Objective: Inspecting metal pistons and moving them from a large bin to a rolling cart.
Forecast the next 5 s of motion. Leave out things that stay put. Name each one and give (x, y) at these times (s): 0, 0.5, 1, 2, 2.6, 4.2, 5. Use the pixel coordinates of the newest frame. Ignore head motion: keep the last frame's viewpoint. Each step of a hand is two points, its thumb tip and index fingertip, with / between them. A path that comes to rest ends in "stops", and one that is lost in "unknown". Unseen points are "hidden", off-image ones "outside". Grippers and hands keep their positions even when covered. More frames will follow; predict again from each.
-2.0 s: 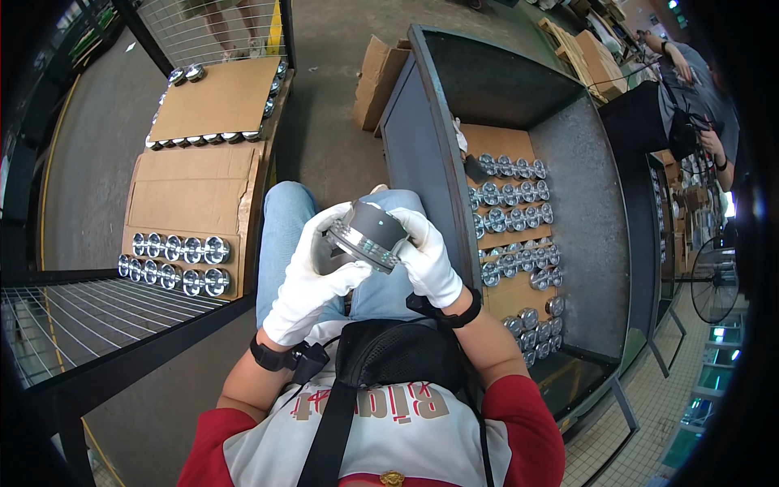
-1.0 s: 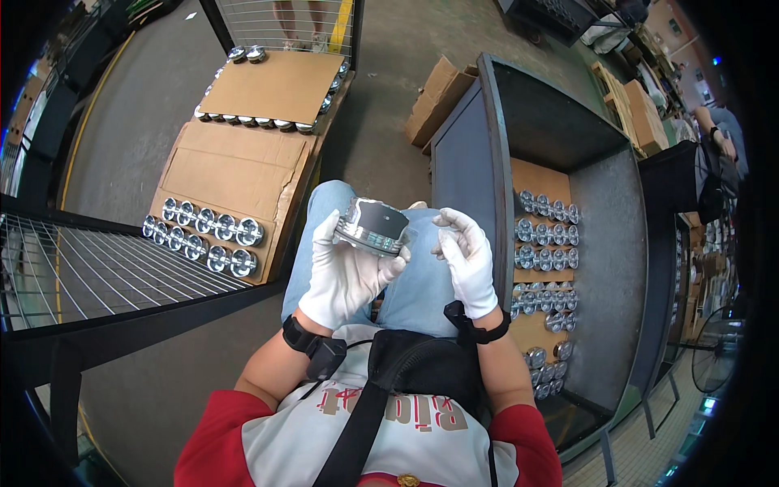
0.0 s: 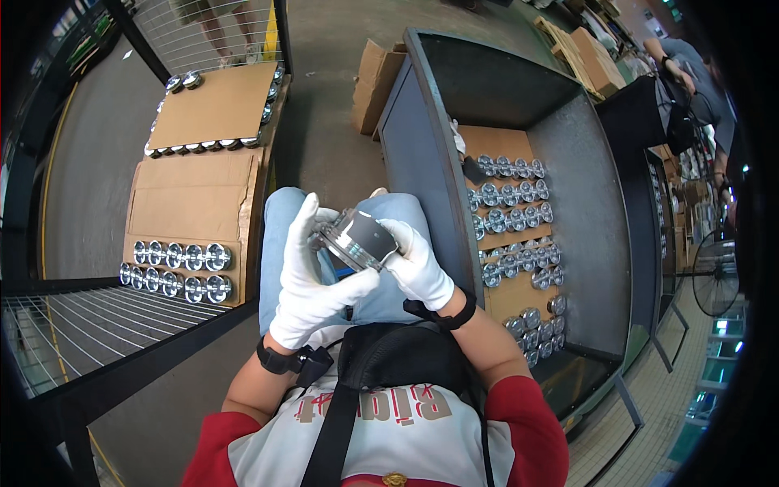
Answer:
metal piston: (357, 241) (367, 239) (362, 233) (353, 248) (343, 245) (209, 245) (226, 227)
left hand: (373, 282)/(318, 202) (319, 239)/(330, 222) (344, 233)/(340, 221) (354, 227)/(349, 220) (303, 215)/(340, 213) (205, 243)/(206, 242) (229, 227)/(217, 218)
right hand: (381, 255)/(366, 229) (393, 232)/(374, 231) (387, 232)/(371, 232) (373, 240)/(356, 237) (362, 256)/(350, 241) (444, 193)/(439, 188) (470, 190)/(463, 191)

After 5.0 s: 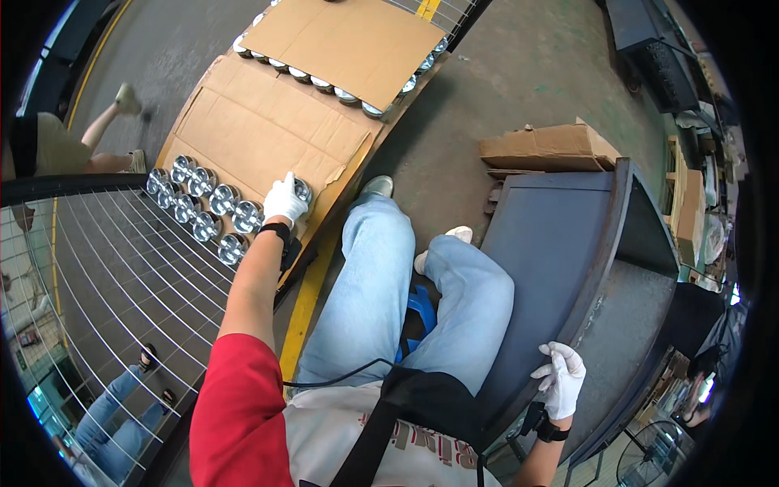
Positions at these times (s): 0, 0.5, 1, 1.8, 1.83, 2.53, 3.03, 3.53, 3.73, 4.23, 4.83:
metal piston: hidden hidden (407, 440) (409, 420) (409, 419) (566, 441) (518, 428) (475, 393) (479, 393) (473, 418) (459, 426)
left hand: (300, 195)/(290, 175) (398, 276)/(398, 254) (387, 284)/(399, 281) (366, 269)/(377, 263) (365, 269)/(377, 263) (481, 368)/(498, 353) (505, 372)/(527, 356) (450, 359)/(484, 358) (456, 358)/(483, 354) (454, 342)/(493, 374) (437, 344)/(482, 366)
right hand: (556, 352)/(551, 346) (558, 386)/(555, 368) (448, 441)/(448, 437) (401, 415)/(407, 420) (401, 413)/(407, 418) (575, 431)/(576, 409) (497, 415)/(570, 383) (491, 373)/(484, 359) (488, 369)/(484, 359) (490, 390)/(500, 391) (481, 401)/(487, 404)

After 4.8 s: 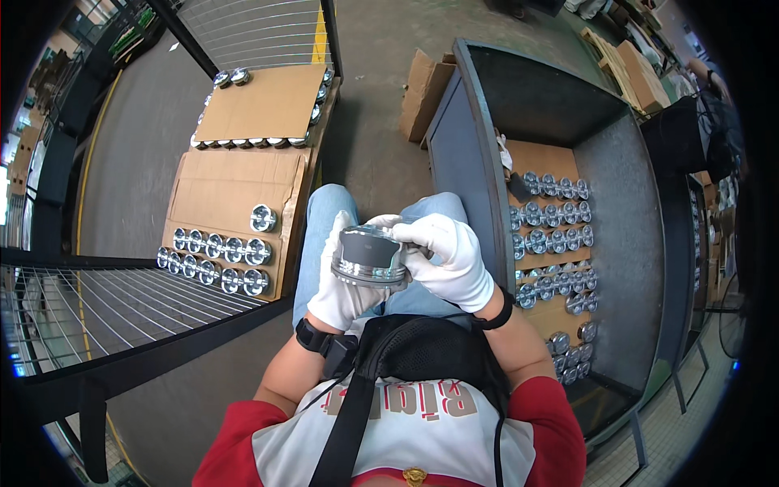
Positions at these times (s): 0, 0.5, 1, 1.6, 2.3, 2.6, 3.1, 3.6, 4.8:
left hand: (339, 215)/(392, 219) (331, 214)/(377, 218) (336, 221)/(385, 230) (315, 215)/(358, 211) (362, 233)/(352, 205) (326, 210)/(344, 201) (339, 213)/(389, 213) (338, 219)/(385, 225) (302, 215)/(350, 211)
right hand: (411, 251)/(399, 235) (414, 245)/(396, 227) (382, 283)/(383, 225) (391, 271)/(394, 201) (396, 264)/(383, 223) (387, 284)/(383, 242) (388, 276)/(381, 231) (381, 290)/(375, 231) (397, 277)/(394, 237)

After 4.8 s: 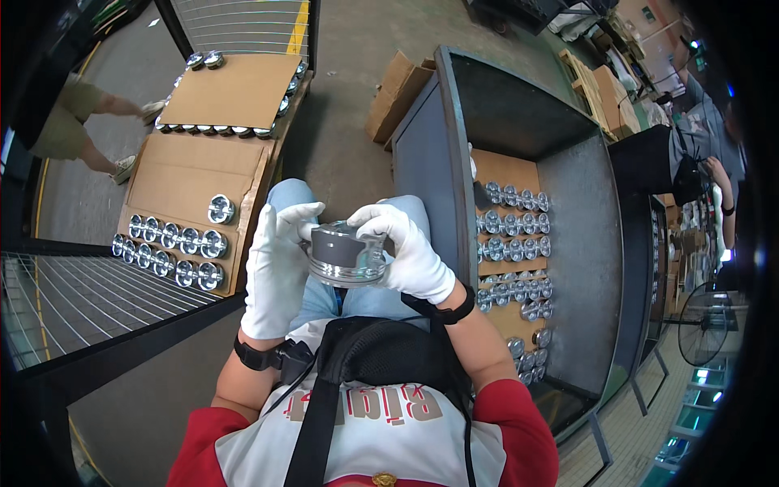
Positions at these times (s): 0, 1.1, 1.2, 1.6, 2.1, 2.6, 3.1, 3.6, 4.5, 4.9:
metal piston: (346, 254) (324, 259) (323, 259) (324, 253) (332, 247) (531, 180) (512, 322) (483, 324) stops
metal piston: hidden hidden hidden hidden hidden hidden hidden (472, 380) (463, 375) (483, 356)
left hand: (268, 208)/(317, 207) (294, 215)/(343, 219) (295, 215)/(344, 220) (293, 214)/(334, 219) (322, 229)/(345, 212) (296, 256)/(289, 243) (274, 225)/(275, 228) (259, 215)/(256, 218) (271, 200)/(267, 204) (328, 207)/(321, 211)
right hand: (361, 278)/(361, 238) (340, 300)/(346, 217) (340, 300)/(347, 218) (341, 293)/(349, 209) (362, 262)/(365, 205) (516, 195)/(518, 158) (498, 319)/(505, 324) (460, 322)/(478, 323) (446, 365)/(461, 369) (459, 358)/(464, 353)

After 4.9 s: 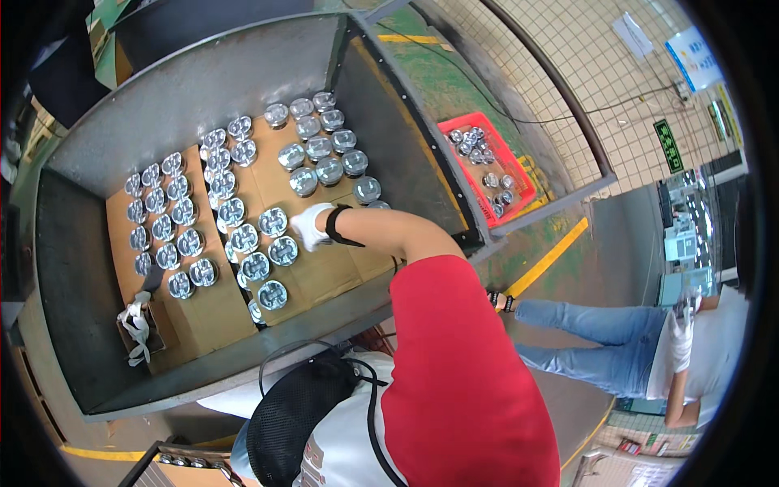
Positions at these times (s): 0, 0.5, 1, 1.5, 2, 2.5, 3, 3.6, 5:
metal piston: (301, 228) (154, 370) outside outside outside outside outside outside outside
left hand: (241, 424)/(247, 426) (264, 463)/(268, 459) outside outside/(227, 479) outside/(224, 478) outside outside outside outside
right hand: (314, 248)/(308, 237) (119, 314)/(124, 339) outside (178, 464)/(191, 474) outside outside outside (249, 475)/outside (235, 478)/outside

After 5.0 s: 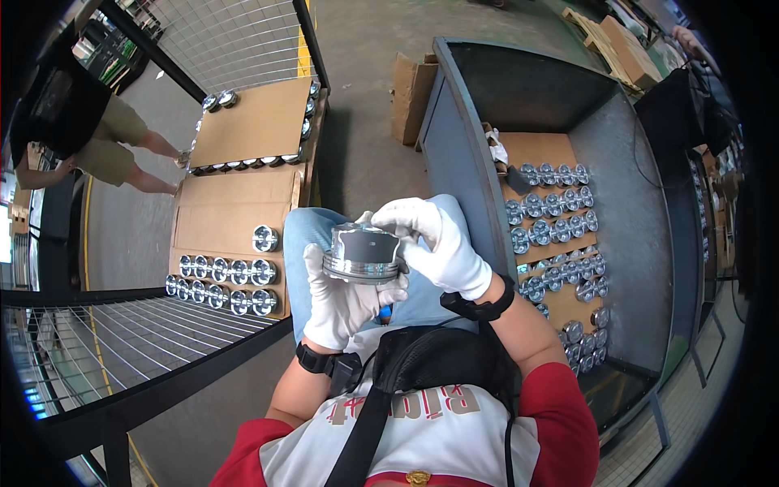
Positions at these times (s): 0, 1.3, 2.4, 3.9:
metal piston: (364, 253) (352, 248) (334, 269) (338, 270)
left hand: (299, 245)/(371, 221) (327, 270)/(338, 217) (309, 299)/(320, 216) (319, 298)/(325, 218)
right hand: (408, 244)/(381, 225) (381, 274)/(372, 206) (370, 321)/(368, 230) (367, 315)/(366, 226)

